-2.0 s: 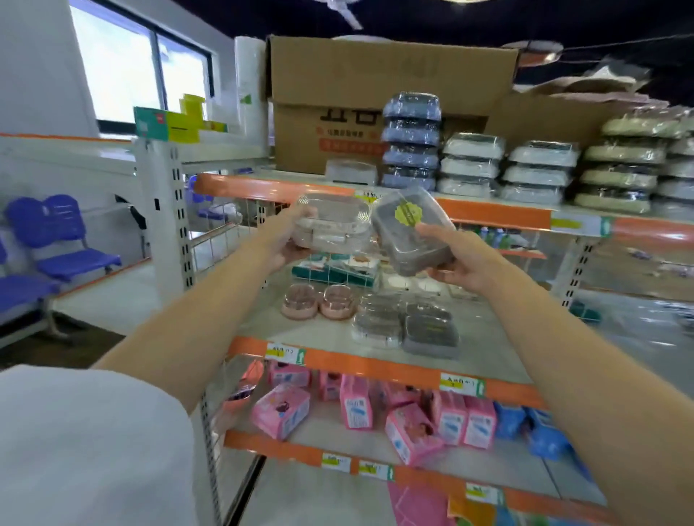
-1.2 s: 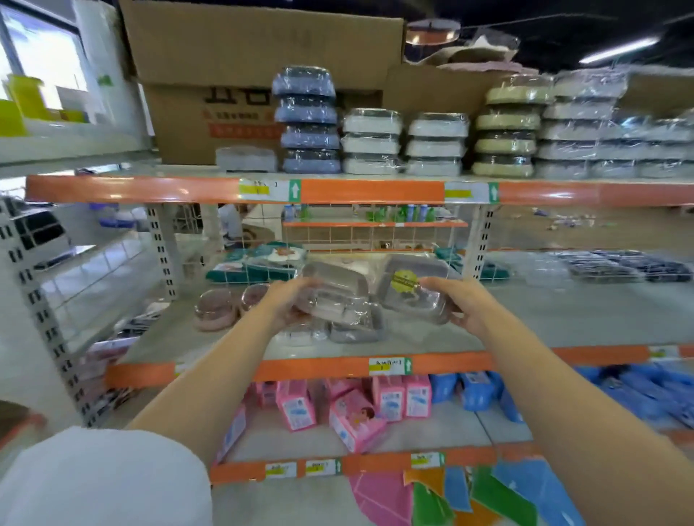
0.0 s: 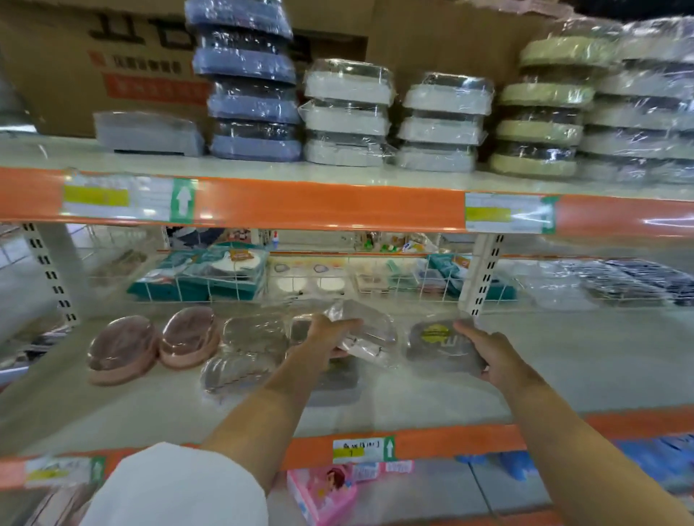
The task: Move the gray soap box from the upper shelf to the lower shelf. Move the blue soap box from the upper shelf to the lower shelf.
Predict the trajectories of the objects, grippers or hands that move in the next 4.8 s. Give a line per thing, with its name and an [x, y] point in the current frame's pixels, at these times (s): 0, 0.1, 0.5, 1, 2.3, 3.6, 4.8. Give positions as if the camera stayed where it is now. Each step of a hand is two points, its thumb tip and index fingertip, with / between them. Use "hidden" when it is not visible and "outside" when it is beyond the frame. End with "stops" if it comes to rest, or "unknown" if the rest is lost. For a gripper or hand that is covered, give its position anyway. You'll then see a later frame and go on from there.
clear soap box: [363, 331] [375, 330] [393, 340] stops
gray soap box: [442, 344] [451, 343] [459, 347] [452, 345] [444, 349] stops
left hand: [363, 322]/[340, 322] [376, 319]/[351, 321] [390, 334]/[374, 340] [391, 338]/[374, 342] outside [19, 103]/outside [138, 98]/[117, 121]
right hand: [450, 329]/[458, 338] [460, 325]/[470, 336] [474, 321]/[482, 344] [476, 333]/[484, 355] [5, 455]/[63, 407] [171, 92]/[189, 113] outside/[287, 36]

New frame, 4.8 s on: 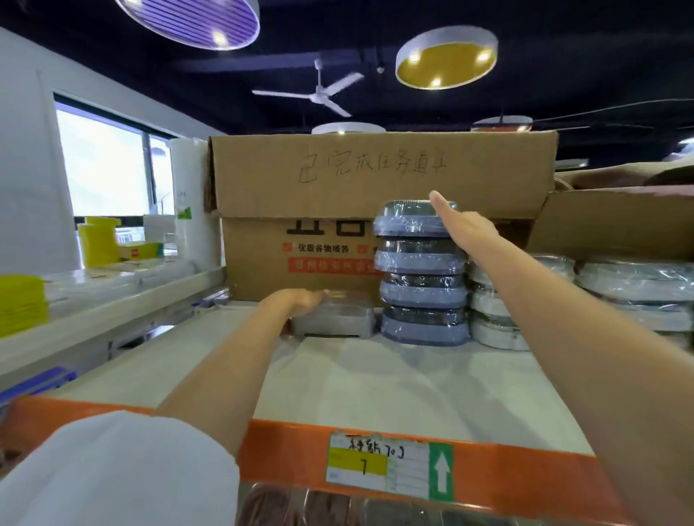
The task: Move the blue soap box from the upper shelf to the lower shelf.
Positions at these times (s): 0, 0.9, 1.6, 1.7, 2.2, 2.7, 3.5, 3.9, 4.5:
gray soap box: [334, 316] [337, 311] [285, 324] [268, 322] [104, 467] outside outside outside outside
blue soap box: [418, 219] [429, 220] [399, 288] [392, 287] [302, 389] outside outside outside outside
left hand: [329, 289]/[302, 301] [339, 291]/[304, 290] [275, 299]/[245, 307] [260, 299]/[236, 306] [74, 450]/[89, 433] outside outside outside outside
right hand: [432, 190]/[453, 226] [425, 218]/[447, 217] [407, 280]/[411, 279] [403, 281]/[408, 280] [291, 431]/[317, 390] outside outside outside outside

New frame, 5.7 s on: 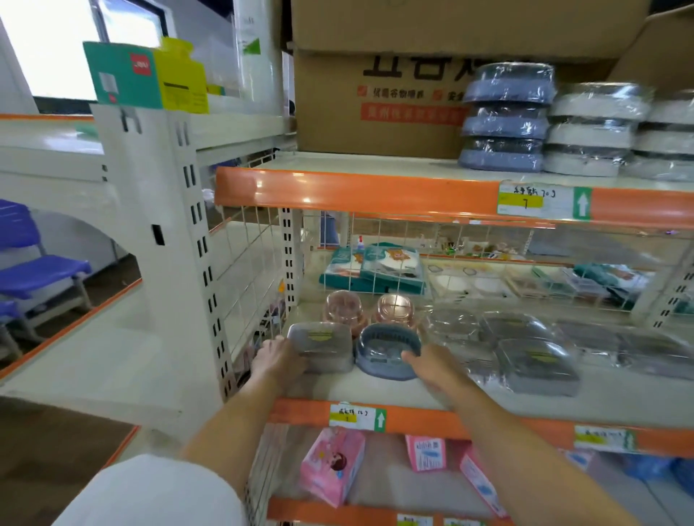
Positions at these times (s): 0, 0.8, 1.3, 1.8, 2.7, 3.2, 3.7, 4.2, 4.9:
blue soap box: [510, 84] [510, 84] [510, 84] [510, 84] [510, 84] [510, 84] [520, 81] [546, 84] [583, 91]
white soap box with clear lid: [602, 101] [602, 101] [602, 101] [602, 101] [602, 101] [602, 101] [596, 103] [631, 96] outside
left hand: [300, 360]/[283, 350] [516, 376]/[494, 370] [640, 185]/[601, 178] [550, 130]/[529, 137] [496, 68]/[459, 89] [515, 54]/[483, 93] [531, 66]/[495, 78] [558, 75]/[531, 78] [579, 64]/[571, 80]
right hand: [403, 351]/[412, 358] [603, 385]/[615, 383] outside outside [648, 85]/[655, 111] [638, 75]/[639, 111] [628, 84]/[635, 105] [656, 87]/[649, 97] outside

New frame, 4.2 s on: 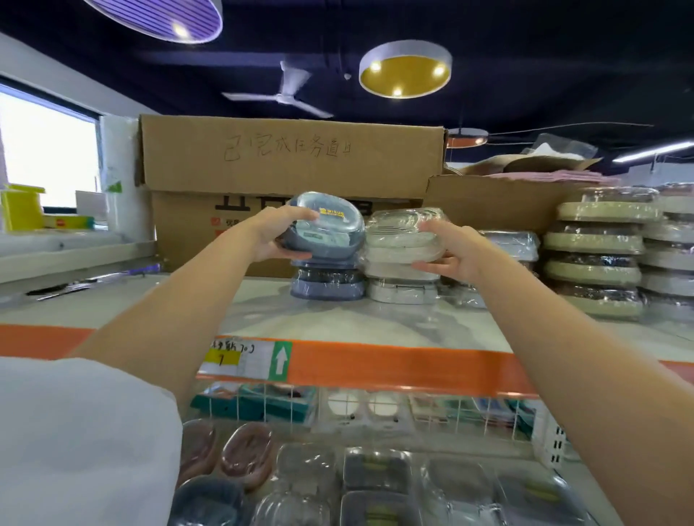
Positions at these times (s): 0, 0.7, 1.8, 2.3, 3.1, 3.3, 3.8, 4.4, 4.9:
blue soap box: [324, 226] [277, 247] [127, 440] [193, 511] [442, 512] outside outside outside outside
white soap box with clear lid: [404, 235] [395, 260] [272, 476] outside outside outside outside outside outside
left hand: [321, 221]/[311, 220] [255, 227]/[260, 239] [75, 446]/[91, 445] [149, 525]/[162, 504] [438, 506]/[419, 510] outside/[439, 517] outside outside outside
right hand: [412, 231]/[424, 236] [417, 249]/[429, 255] [321, 451]/[335, 456] outside [571, 509]/[577, 504] outside outside outside outside

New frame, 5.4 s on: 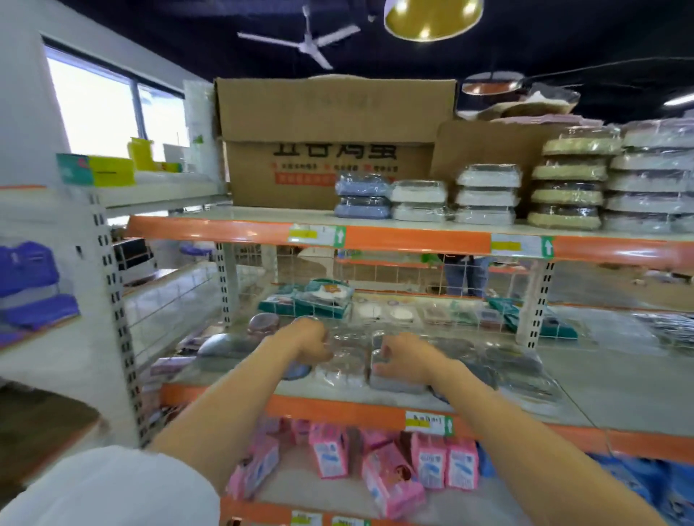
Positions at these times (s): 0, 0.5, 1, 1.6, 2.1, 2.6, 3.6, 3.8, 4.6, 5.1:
blue soap box: [362, 187] [362, 187] [362, 187] [362, 187] [362, 187] [362, 187] [349, 187] [337, 182] [242, 203] [207, 282]
white soap box with clear lid: [419, 192] [419, 192] [419, 192] [419, 192] [419, 192] [419, 192] [411, 187] [402, 184] [330, 204] [295, 289]
left hand: [331, 352]/[316, 352] [299, 257]/[292, 254] [325, 204]/[315, 205] [358, 179]/[347, 188] [355, 168]/[338, 181] [357, 167]/[344, 184] [345, 182]/[336, 183] [332, 177]/[326, 179] [229, 194]/[233, 203] [192, 276]/[192, 282]
right hand: [371, 365]/[383, 358] [325, 280]/[340, 275] [373, 204]/[393, 212] [436, 184]/[453, 193] [431, 173]/[445, 197] [424, 177]/[437, 198] [403, 187]/[422, 190] [398, 182]/[422, 185] [325, 209]/[337, 217] [291, 298]/[301, 305]

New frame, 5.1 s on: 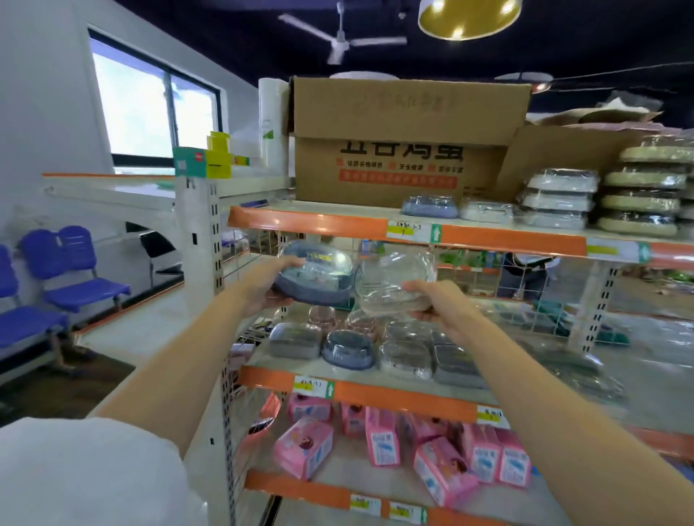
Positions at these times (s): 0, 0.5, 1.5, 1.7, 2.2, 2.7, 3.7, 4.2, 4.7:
blue soap box: [316, 272] [303, 340] [286, 354] [286, 350] [317, 334] [392, 324] [417, 320] stops
white soap box with clear lid: [395, 282] [358, 351] [337, 359] [337, 357] [371, 336] [445, 336] [463, 327] [469, 327] [469, 327]
left hand: [304, 266]/[300, 271] [301, 329]/[284, 339] [275, 343]/[268, 352] [280, 336]/[270, 345] [311, 314]/[302, 327] [383, 318]/[374, 318] [408, 314]/[391, 320] [417, 338]/[403, 331] [434, 313]/[419, 315]
right hand: [399, 290]/[403, 298] [362, 347]/[370, 352] [341, 355]/[345, 360] [344, 351]/[348, 357] [380, 334]/[382, 338] [454, 332]/[456, 336] [475, 325]/[483, 343] [476, 346]/[486, 344] [473, 328]/[478, 319]

